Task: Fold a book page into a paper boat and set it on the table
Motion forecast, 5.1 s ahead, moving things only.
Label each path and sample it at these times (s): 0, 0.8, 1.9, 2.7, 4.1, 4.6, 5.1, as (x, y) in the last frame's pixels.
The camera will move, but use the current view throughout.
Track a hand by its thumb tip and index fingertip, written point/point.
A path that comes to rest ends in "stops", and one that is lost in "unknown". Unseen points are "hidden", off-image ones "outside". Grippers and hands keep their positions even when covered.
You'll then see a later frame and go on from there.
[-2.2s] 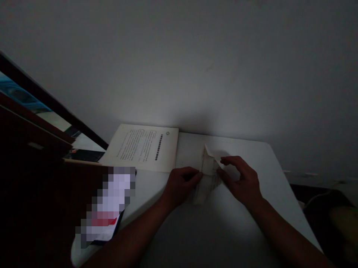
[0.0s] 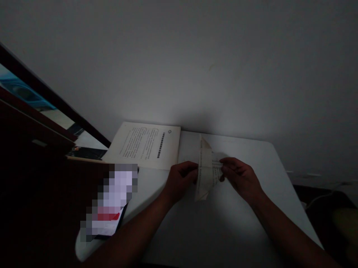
folded book page: (208, 168) (204, 178) (202, 182) (203, 182) (209, 164) (216, 175) (215, 172)
left hand: (200, 171)/(202, 172) (208, 181)/(206, 172) (203, 175)/(199, 174) (209, 181)/(208, 170) (192, 166)/(185, 154) (206, 185)/(205, 174) (209, 182)/(206, 184)
right hand: (222, 170)/(220, 163) (220, 179)/(219, 174) (217, 182)/(216, 174) (218, 177)/(217, 175) (227, 167)/(226, 167) (231, 166)/(230, 162) (235, 165)/(228, 161)

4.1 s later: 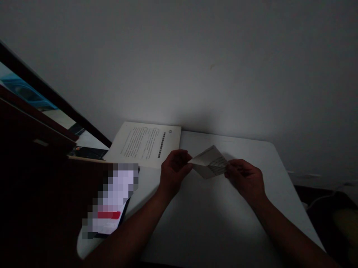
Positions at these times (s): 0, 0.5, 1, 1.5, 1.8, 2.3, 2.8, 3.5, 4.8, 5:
folded book page: (209, 163) (216, 174) (216, 172) (190, 153) (192, 148) (211, 159) (210, 161) (215, 167) (208, 197) (208, 199)
left hand: (193, 165)/(186, 154) (207, 184)/(205, 173) (209, 182)/(206, 183) (194, 165)/(193, 162) (196, 159)/(195, 161) (212, 170)/(211, 170) (207, 169)/(209, 173) (195, 162)/(192, 164) (213, 181)/(212, 181) (213, 180)/(212, 182)
right hand: (227, 166)/(226, 166) (231, 165)/(231, 162) (236, 165)/(228, 160) (215, 177)/(212, 171) (216, 168)/(212, 168) (219, 167)/(218, 174) (230, 171)/(218, 172) (219, 172)/(220, 169) (213, 184)/(215, 185) (213, 184)/(216, 186)

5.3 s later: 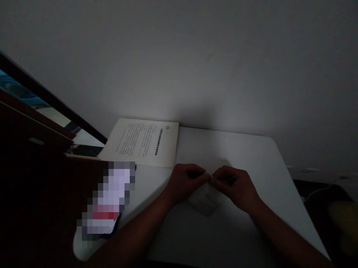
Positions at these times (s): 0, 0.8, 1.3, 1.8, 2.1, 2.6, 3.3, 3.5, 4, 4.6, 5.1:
folded book page: (206, 195) (207, 195) (210, 189) (218, 191) (215, 185) (216, 186) (215, 190) (215, 197) (213, 206) stops
left hand: (210, 176)/(209, 179) (207, 174)/(207, 178) (203, 168)/(202, 171) (213, 184)/(205, 191) (209, 178)/(201, 186) (211, 180)/(205, 187) (209, 180)/(200, 191) (211, 186)/(200, 195) (214, 192)/(203, 202) (216, 193)/(202, 200) (213, 190)/(202, 198)
right hand: (210, 181)/(214, 183) (209, 181)/(213, 180) (214, 173)/(215, 178) (215, 175)/(217, 178) (218, 171)/(220, 175) (220, 170)/(222, 175) (218, 173)/(224, 178) (212, 180)/(216, 174) (210, 189)/(216, 193) (212, 188)/(215, 192) (211, 185)/(210, 188)

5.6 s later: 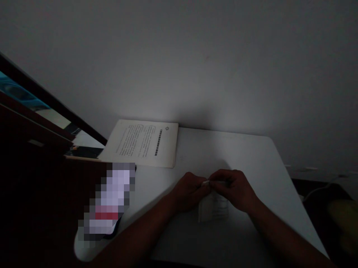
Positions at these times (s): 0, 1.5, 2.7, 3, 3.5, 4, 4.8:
folded book page: (213, 200) (215, 183) (217, 179) (217, 178) (215, 181) (219, 186) (218, 194)
left hand: (213, 187)/(200, 195) (207, 175)/(201, 187) (213, 181)/(200, 195) (215, 184)/(207, 196) (213, 188)/(204, 194) (216, 188)/(205, 196) (216, 190)/(204, 200)
right hand: (210, 183)/(208, 183) (219, 167)/(217, 168) (215, 173)/(220, 173) (221, 165)/(220, 166) (224, 168)/(220, 161) (224, 178)/(221, 176) (217, 189)/(216, 187)

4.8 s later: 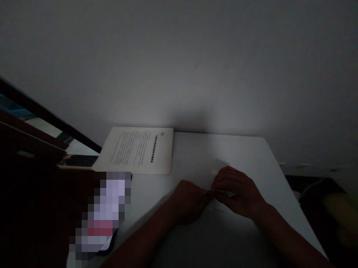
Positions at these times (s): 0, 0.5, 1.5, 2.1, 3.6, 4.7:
folded book page: (215, 199) (213, 195) (211, 198) (204, 199) (198, 180) (204, 166)
left hand: (213, 195)/(202, 205) (211, 188)/(196, 203) (206, 179)/(202, 187) (202, 172)/(198, 179) (180, 159)/(180, 177) (198, 168)/(197, 180)
right hand: (214, 194)/(213, 192) (214, 187)/(206, 183) (206, 183)/(207, 181) (201, 185)/(200, 181) (201, 183)/(199, 183) (210, 177)/(212, 176)

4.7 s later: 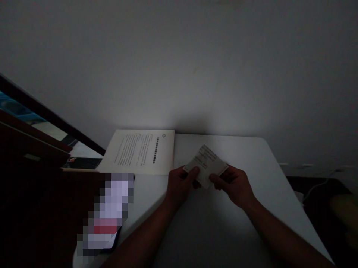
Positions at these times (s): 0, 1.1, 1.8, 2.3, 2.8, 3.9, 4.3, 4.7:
folded book page: (205, 166) (208, 166) (205, 166) (204, 171) (206, 175) (211, 180) (205, 178) (201, 176)
left hand: (198, 168)/(198, 180) (211, 183)/(209, 195) (207, 183)/(205, 193) (206, 177)/(207, 185) (205, 177)/(206, 184) (211, 184)/(204, 195) (195, 174)/(192, 174) (196, 179)/(192, 176)
right hand: (211, 177)/(213, 176) (209, 181)/(213, 185) (230, 161)/(224, 164) (212, 181)/(213, 177) (213, 178)/(211, 174) (217, 166)/(214, 167) (211, 171)/(208, 160) (207, 181)/(206, 169)

